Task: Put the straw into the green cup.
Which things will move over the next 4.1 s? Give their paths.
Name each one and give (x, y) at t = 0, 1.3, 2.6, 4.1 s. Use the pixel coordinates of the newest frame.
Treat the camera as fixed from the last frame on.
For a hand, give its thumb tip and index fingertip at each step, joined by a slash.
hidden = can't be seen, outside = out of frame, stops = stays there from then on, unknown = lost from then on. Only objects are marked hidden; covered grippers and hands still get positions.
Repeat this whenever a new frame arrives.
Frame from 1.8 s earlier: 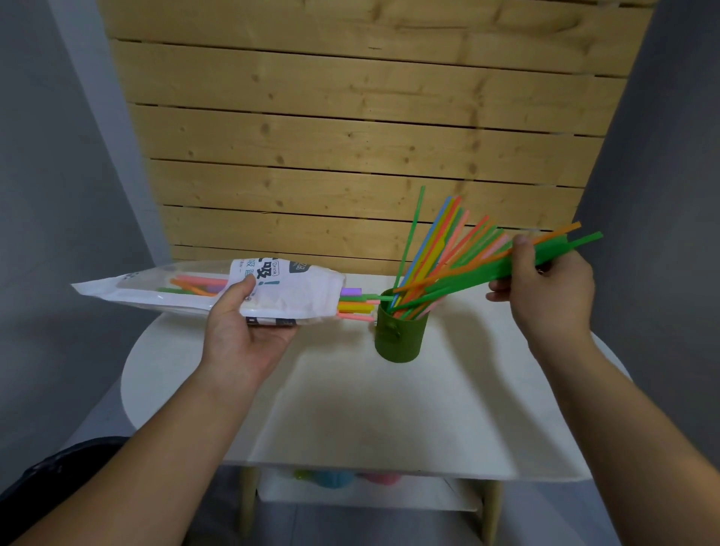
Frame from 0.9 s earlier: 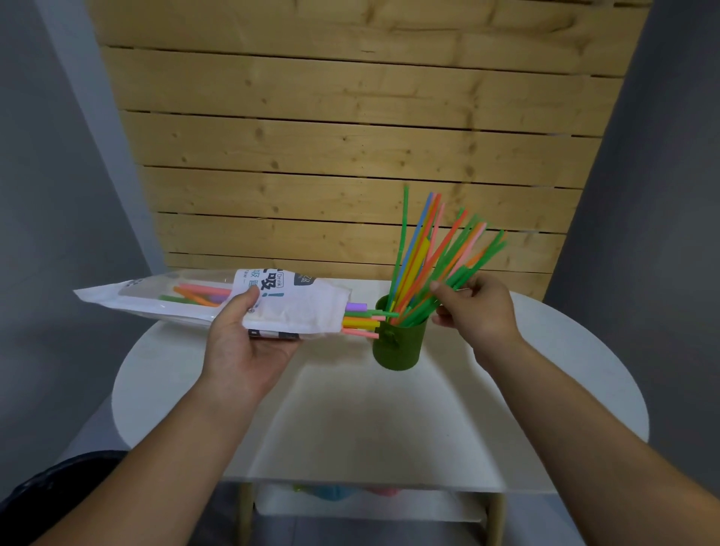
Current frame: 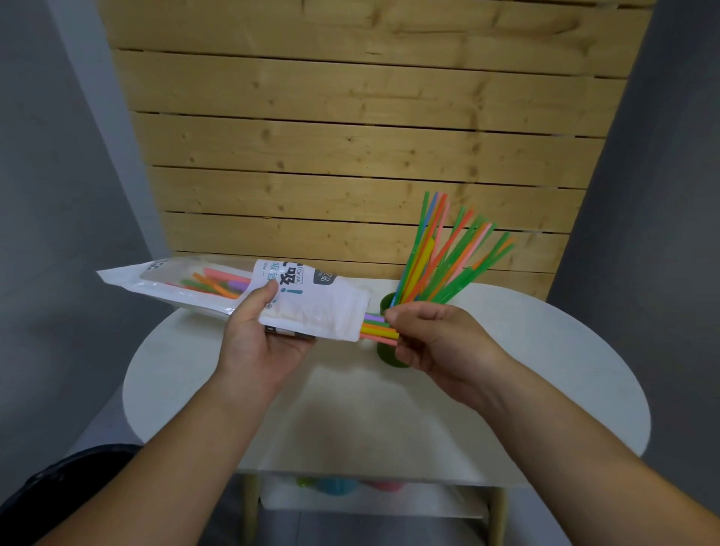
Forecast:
white plastic straw bag: (245, 296) (233, 295) (225, 296) (245, 291)
bunch of green and pink straws: (380, 321) (400, 282) (453, 282) (458, 277)
left hand: (287, 280)/(293, 273) (275, 278)/(280, 270) (269, 281)/(274, 272) (289, 278)/(290, 270)
right hand: (384, 318)/(381, 319) (419, 260)/(400, 272) (454, 264)/(450, 273) (386, 315)/(388, 308)

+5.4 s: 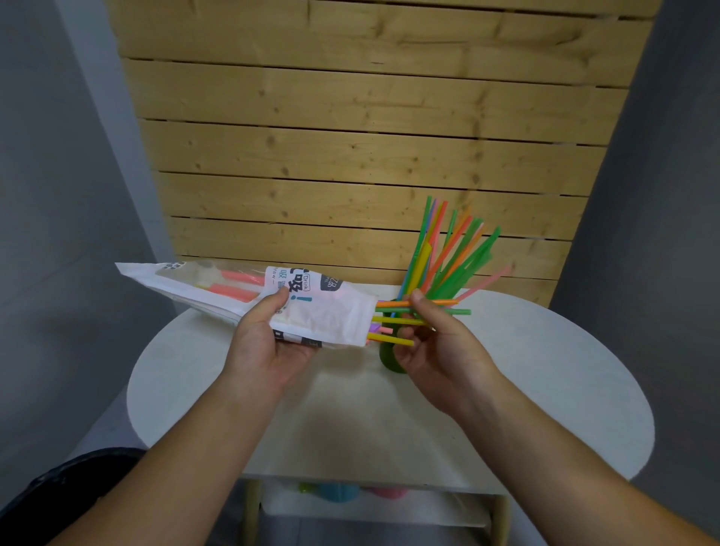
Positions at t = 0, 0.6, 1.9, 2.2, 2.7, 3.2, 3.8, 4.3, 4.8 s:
white plastic straw bag: (257, 299) (261, 300) (239, 304) (238, 304) (237, 302) (255, 299) (241, 298) (250, 301) (226, 306)
bunch of purple, yellow, orange and green straws: (399, 311) (412, 296) (459, 288) (450, 296) (454, 299) (454, 299) (454, 299) (454, 299) hidden
bunch of purple, pink and yellow straws: hidden (387, 333) (369, 324) (366, 327) (370, 325) (380, 338) (382, 321) (404, 315) (436, 304)
bunch of thick pink straws: hidden hidden hidden hidden hidden hidden hidden (225, 293) (204, 302)
left hand: (300, 287)/(302, 279) (304, 287)/(307, 281) (284, 291)/(290, 283) (281, 291)/(287, 284) (282, 288)/(287, 279) (300, 289)/(306, 280) (286, 285)/(289, 279) (294, 288)/(298, 279) (270, 292)/(276, 282)
right hand: (403, 294)/(404, 300) (416, 283)/(408, 283) (465, 263)/(462, 272) (441, 288)/(440, 297) (420, 328)/(435, 350) (376, 331)/(373, 330) (406, 313)/(413, 310) (391, 295)/(379, 301) (469, 283)/(454, 295)

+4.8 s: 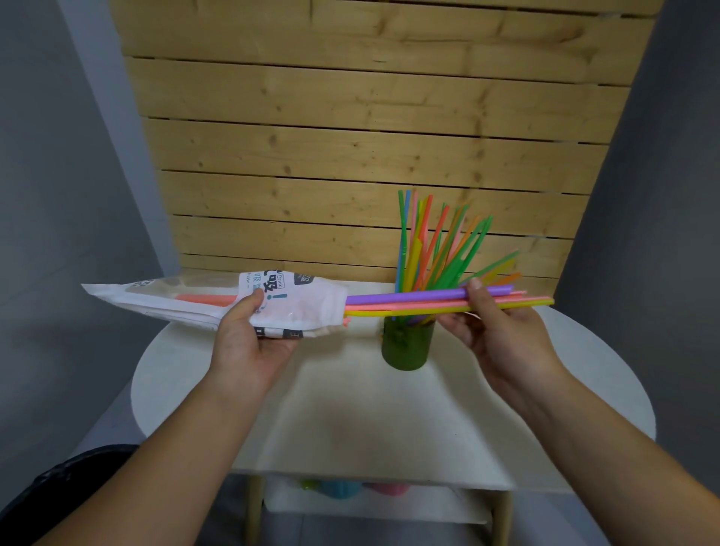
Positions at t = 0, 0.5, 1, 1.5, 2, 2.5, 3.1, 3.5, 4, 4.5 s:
white plastic straw bag: (229, 303) (226, 302) (233, 302) (238, 303) (242, 302) (272, 279) (255, 296) (261, 303) (254, 307) (241, 306)
bunch of purple, pink and yellow straws: (439, 301) (495, 293) (499, 288) (460, 287) (466, 286) stops
bunch of thick pink straws: (208, 299) (210, 302) (216, 299) (217, 298) (222, 297) (259, 267) (386, 325) (392, 327) (407, 306) (420, 296)
left hand: (273, 289)/(279, 280) (269, 287)/(273, 277) (278, 289)/(283, 281) (283, 290)/(287, 284) (287, 289)/(292, 282) (323, 282)/(338, 274) (300, 289)/(306, 279) (304, 295)/(313, 289) (297, 297)/(307, 291) (287, 297)/(294, 290)
right hand: (472, 280)/(457, 292) (536, 273)/(522, 288) (510, 261)/(497, 280) (450, 282)/(451, 290) (435, 319)/(459, 328) (409, 308)/(373, 322) (399, 314)/(390, 324) (401, 322)/(396, 320) (432, 300)/(425, 301) (466, 288)/(460, 288)

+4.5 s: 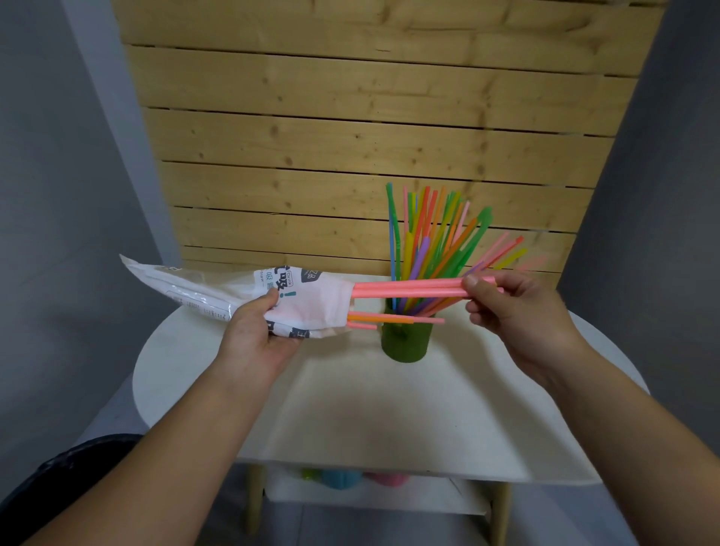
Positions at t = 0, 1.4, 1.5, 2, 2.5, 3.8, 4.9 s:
bunch of thick pink straws: (422, 288) (478, 294) (472, 295) (459, 289) (446, 294) (442, 298) hidden
bunch of pink and orange straws: (382, 320) (390, 327) (389, 327) (388, 326) (385, 328) (382, 324) (438, 300)
right hand: (468, 280)/(462, 281) (506, 274)/(508, 277) (496, 280)/(500, 281) (485, 272)/(487, 271) (448, 284)/(451, 283) (402, 328)/(400, 322) (444, 286)/(423, 292)

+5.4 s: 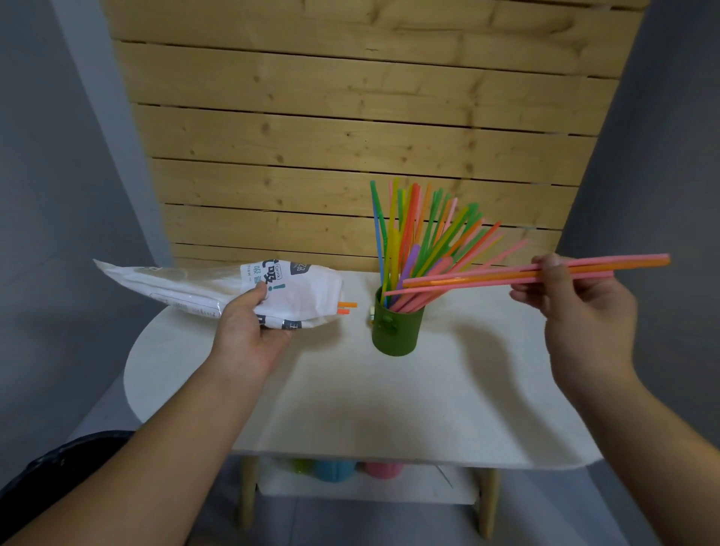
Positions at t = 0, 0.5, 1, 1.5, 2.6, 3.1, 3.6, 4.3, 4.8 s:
white plastic straw bag: (228, 293) (224, 290) (221, 290) (221, 289) (245, 254) (256, 244) (237, 251) (254, 289) (221, 294)
bunch of pink and orange straws: (526, 275) (456, 275) (446, 271) (445, 268) (453, 279) (453, 279) (453, 279) (453, 279) hidden
bunch of orange straws: (345, 307) (344, 310) (343, 312) (344, 314) (229, 241) (249, 235) (379, 335) (407, 305) (455, 272)
pair of green and orange straws: hidden hidden hidden hidden (203, 229) (223, 222) (197, 233) hidden hidden
left hand: (276, 282)/(281, 274) (273, 281)/(279, 272) (271, 281)/(277, 272) (271, 280)/(275, 272) (306, 275)/(316, 258) (314, 283)/(322, 261) (302, 278)/(314, 252) (304, 290)/(307, 278) (276, 291)/(281, 279)
right hand: (553, 255)/(536, 262) (453, 261)/(449, 277) (429, 263)/(428, 275) (415, 273)/(412, 282) (380, 309)/(346, 312) (384, 312)/(355, 329) (375, 307)/(361, 320) (392, 296)/(391, 293) (505, 248)/(485, 259)

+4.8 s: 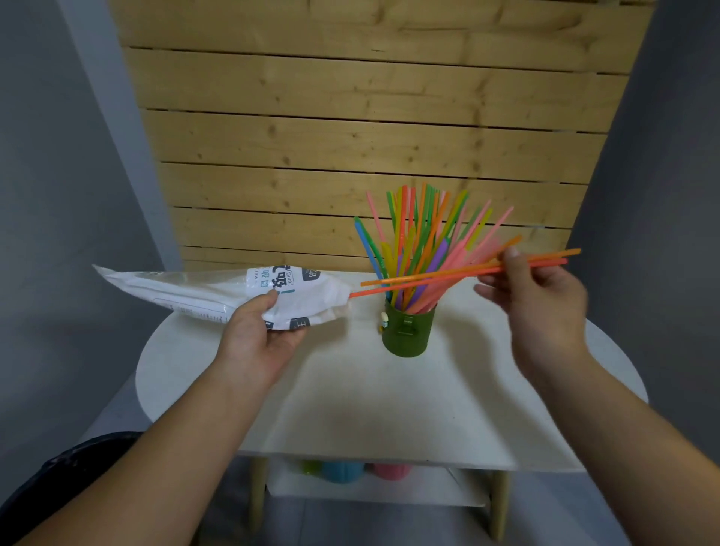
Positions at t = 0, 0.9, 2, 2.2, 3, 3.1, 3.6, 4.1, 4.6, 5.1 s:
white plastic straw bag: (231, 296) (243, 291) (239, 281) (243, 280) (262, 252) (263, 252) (261, 269) (260, 278) (247, 286) (239, 294)
bunch of orange straws: (465, 272) (501, 264) (451, 280) stops
pair of green and orange straws: hidden hidden hidden (206, 268) (239, 234) (242, 234) (250, 263) (404, 311) (419, 303) (504, 279)
left hand: (285, 293)/(289, 281) (296, 290)/(299, 279) (295, 283)/(299, 267) (302, 284)/(305, 265) (302, 281)/(326, 262) (298, 271)/(324, 258) (308, 281)/(316, 266) (304, 284)/(309, 270) (296, 288)/(298, 278) (295, 295)/(298, 283)
right hand: (515, 248)/(495, 259) (529, 232)/(518, 241) (440, 275)/(441, 290) (436, 292)/(453, 302) (368, 306)/(337, 316) (362, 310)/(332, 325) (380, 307)/(374, 312) (394, 298)/(391, 293) (414, 291)/(410, 292) (530, 259)/(523, 262)

